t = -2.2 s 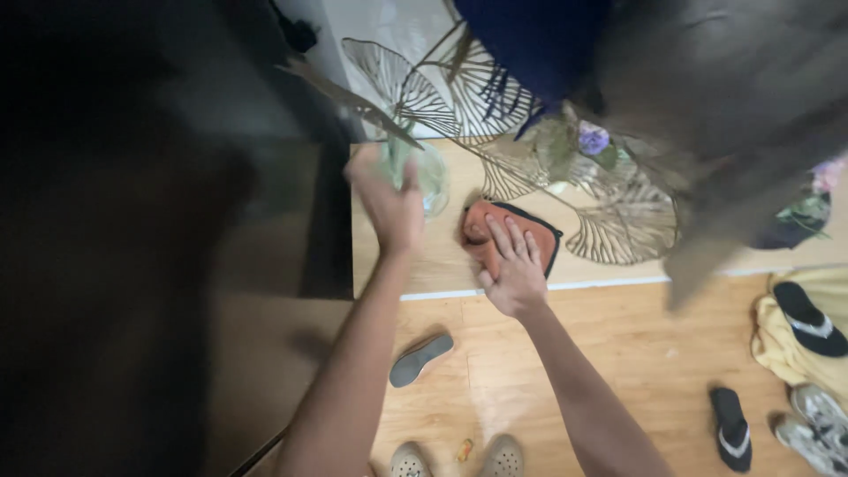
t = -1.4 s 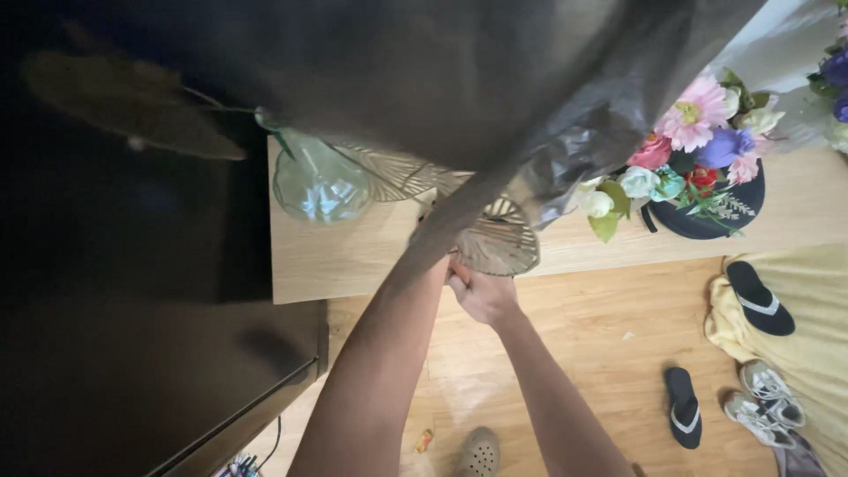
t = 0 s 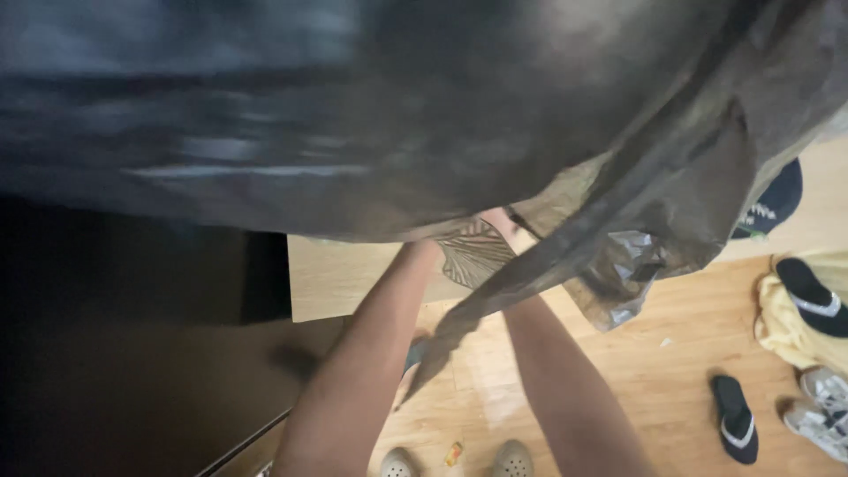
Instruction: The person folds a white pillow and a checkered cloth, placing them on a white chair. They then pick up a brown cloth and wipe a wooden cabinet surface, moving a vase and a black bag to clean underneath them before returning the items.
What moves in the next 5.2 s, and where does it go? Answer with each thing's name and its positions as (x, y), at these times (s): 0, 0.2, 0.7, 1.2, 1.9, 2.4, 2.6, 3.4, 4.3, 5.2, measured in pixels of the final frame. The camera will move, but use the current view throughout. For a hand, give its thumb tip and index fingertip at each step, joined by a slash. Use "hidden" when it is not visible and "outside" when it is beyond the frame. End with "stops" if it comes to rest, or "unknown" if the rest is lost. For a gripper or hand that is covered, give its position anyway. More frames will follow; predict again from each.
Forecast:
orange-brown cloth with black trim: hidden (464, 215) (440, 293) (475, 257) (484, 272) (537, 228) hidden hidden (447, 270) (604, 238)
vase of pink, red, teal and purple flowers: (645, 202) (645, 202) (645, 202) (645, 202) (482, 149) (521, 123) (545, 124) (498, 147) (460, 165) (482, 186)
black oval zip case: (771, 201) (771, 201) (771, 201) (771, 201) (771, 201) (771, 201) (771, 201) (771, 201) (771, 201) (554, 220)
left hand: (381, 301)/(379, 285) (388, 297)/(384, 279) (443, 213)/(430, 194) (456, 215)/(438, 191) (472, 204)/(463, 184) (499, 197)/(490, 180) (499, 195)/(489, 178) (491, 198)/(476, 181) (472, 196)/(467, 178) (543, 241)/(507, 210)
right hand: (473, 241)/(467, 226) (442, 261)/(433, 243) (432, 295)/(421, 263) (441, 293)/(434, 258) (457, 302)/(448, 268) (486, 239)/(496, 208) (531, 185)/(513, 173) (441, 256)/(448, 223) (432, 302)/(421, 275) (608, 245)/(602, 234)

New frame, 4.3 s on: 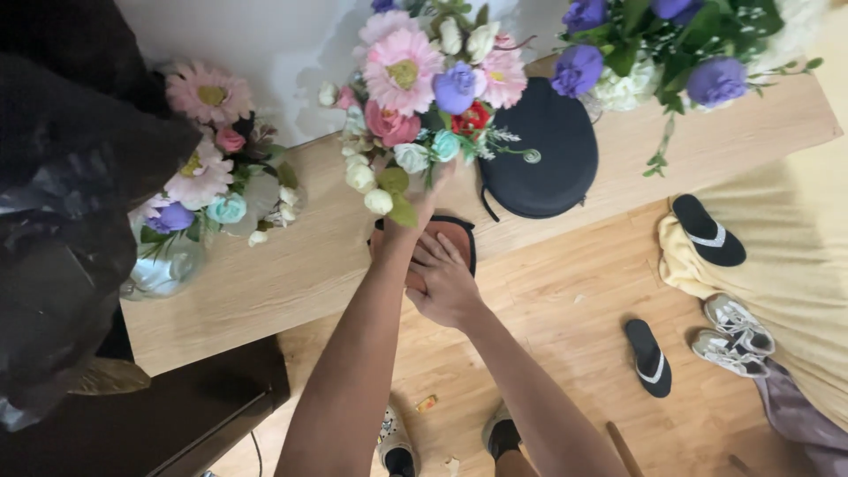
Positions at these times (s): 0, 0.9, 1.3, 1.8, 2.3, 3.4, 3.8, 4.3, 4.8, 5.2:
orange-brown cloth with black trim: (424, 252) (592, 207) (574, 284) (535, 272) (629, 289) (546, 241) (572, 251) (571, 232) (602, 186) (590, 181)
vase of pink, red, teal and purple flowers: (417, 109) (447, 139) stops
black oval zip case: (538, 148) (525, 176) (536, 243) (533, 267) (540, 293) (536, 245) (528, 194) (516, 159) (495, 159) (495, 159)
vase of purple roses and white hydrangeas: (669, 46) (669, 46) (669, 46) (669, 46) (669, 46) (669, 46) (669, 46) (669, 46) (605, 92) (552, 90)
left hand: (446, 167)/(440, 148) (526, 214)/(486, 183) (518, 288)/(476, 232) (506, 309)/(475, 243) (492, 319)/(476, 258) (491, 239)/(470, 211) (479, 171)/(469, 158) (519, 220)/(476, 185) (606, 125)/(587, 86) (567, 105)/(563, 82)
right hand: (410, 288)/(396, 260) (596, 214)/(588, 203) (548, 306)/(550, 264) (514, 309)/(503, 267) (608, 291)/(594, 263) (516, 257)/(523, 222) (548, 263)/(559, 234) (555, 222)/(556, 180) (560, 219)/(561, 173) (550, 214)/(550, 180)

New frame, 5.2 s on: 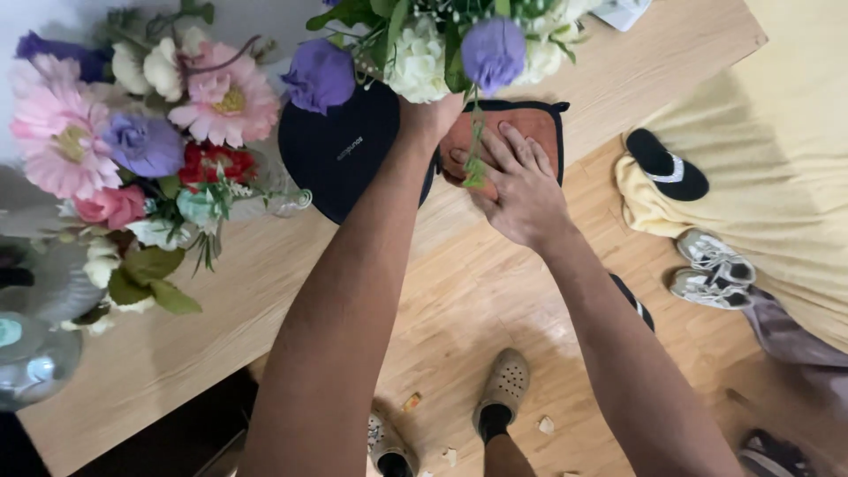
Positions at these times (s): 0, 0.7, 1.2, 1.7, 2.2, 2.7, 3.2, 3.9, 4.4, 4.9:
orange-brown cloth with black trim: (504, 146) (499, 120) (549, 125) (604, 114) (665, 129) (603, 161) (742, 49) (725, 65) (562, 165) (392, 322)
vase of purple roses and white hydrangeas: (431, 50) (402, 61) (406, 54) (457, 47) stops
left hand: (468, 63)/(456, 37) (459, 68)/(455, 41) (455, 67)/(442, 34) (515, 146)/(473, 114) (547, 177)/(532, 146) (553, 168)/(546, 132) (556, 169)/(547, 129) (553, 175)/(533, 134) (522, 262)/(504, 207) (292, 407)/(260, 377)
right hand: (470, 192)/(462, 155) (446, 129)/(460, 94) (497, 157)/(502, 105) (543, 144)/(558, 89) (633, 158)/(635, 115) (571, 193)/(589, 142) (676, 89)/(704, 37) (675, 108)/(685, 63) (517, 213)/(541, 162) (366, 365)/(374, 324)

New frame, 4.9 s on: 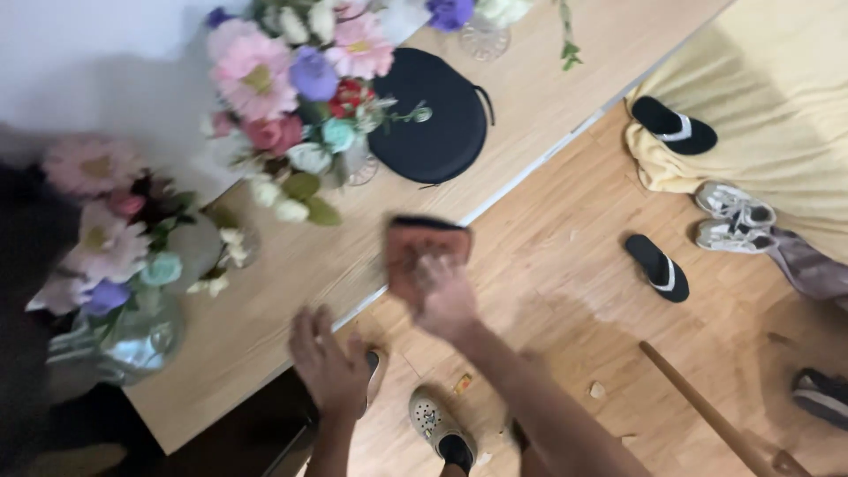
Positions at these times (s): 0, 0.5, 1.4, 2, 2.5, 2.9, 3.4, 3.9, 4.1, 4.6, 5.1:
orange-brown cloth with black trim: (428, 256) (330, 311) (239, 341) (252, 338) (255, 334) (257, 332) (247, 342) (237, 353) (233, 357) (303, 313) (293, 333)
left hand: (356, 333)/(326, 308) (326, 372)/(274, 337) (153, 401)/(89, 392) (65, 383)/(7, 377) (61, 388)/(12, 380) (54, 388)/(4, 382) (55, 390)/(4, 383) (60, 388)/(9, 383) (56, 395)/(2, 392) (47, 388)/outside (42, 380)/outside
right hand: (411, 295)/(414, 259) (315, 359)/(284, 315) (232, 387)/(200, 346) (238, 362)/(216, 333) (167, 349)/(166, 315) (204, 342)/(199, 315) (162, 355)/(156, 322) (219, 309)/(226, 286) (190, 374)/(185, 340) (282, 324)/(273, 306) (266, 288)/(266, 267)

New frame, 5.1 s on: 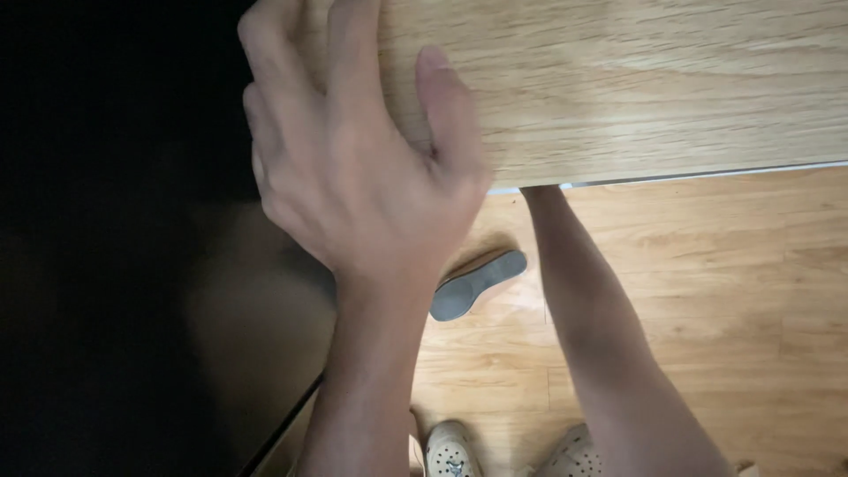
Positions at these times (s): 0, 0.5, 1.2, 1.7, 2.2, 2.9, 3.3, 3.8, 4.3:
orange-brown cloth with black trim: (534, 230) (535, 257) (759, 181) outside (726, 206) outside outside outside outside
left hand: (419, 92)/(368, 3) (383, 140)/(357, 72) (366, 182)/(331, 122) outside outside outside outside outside outside
right hand: (502, 149)/(521, 119) (567, 256)/(565, 220) (723, 204)/(707, 159) (796, 148)/(827, 100) (815, 160)/outside (788, 175)/outside outside outside outside

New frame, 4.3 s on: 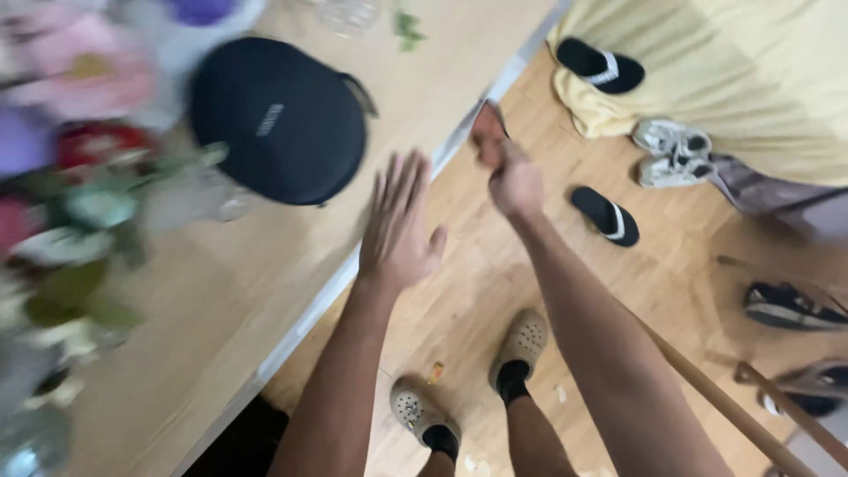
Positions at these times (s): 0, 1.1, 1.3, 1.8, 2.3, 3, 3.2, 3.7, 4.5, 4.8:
orange-brown cloth with black trim: (489, 134) hidden hidden hidden (481, 136) (484, 148) (467, 146) (564, 37) (553, 44) (509, 118)
left hand: (442, 234)/(422, 160) (483, 146)/(480, 69) (487, 139)/(484, 63) (488, 134)/(488, 55) (483, 135)/(488, 56) (488, 126)/(492, 56) (483, 133)/(489, 61) (478, 141)/(490, 65) (478, 137)/(490, 58) (477, 141)/(477, 60)
right hand: (496, 164)/(484, 141) (429, 124)/(427, 96) (426, 124)/(426, 99) (477, 73)/(479, 51) (467, 148)/(465, 140) (481, 159)/(472, 138) (457, 156)/(449, 148) (594, 21)/outside (573, 29)/(552, 14) (521, 100)/(506, 97)

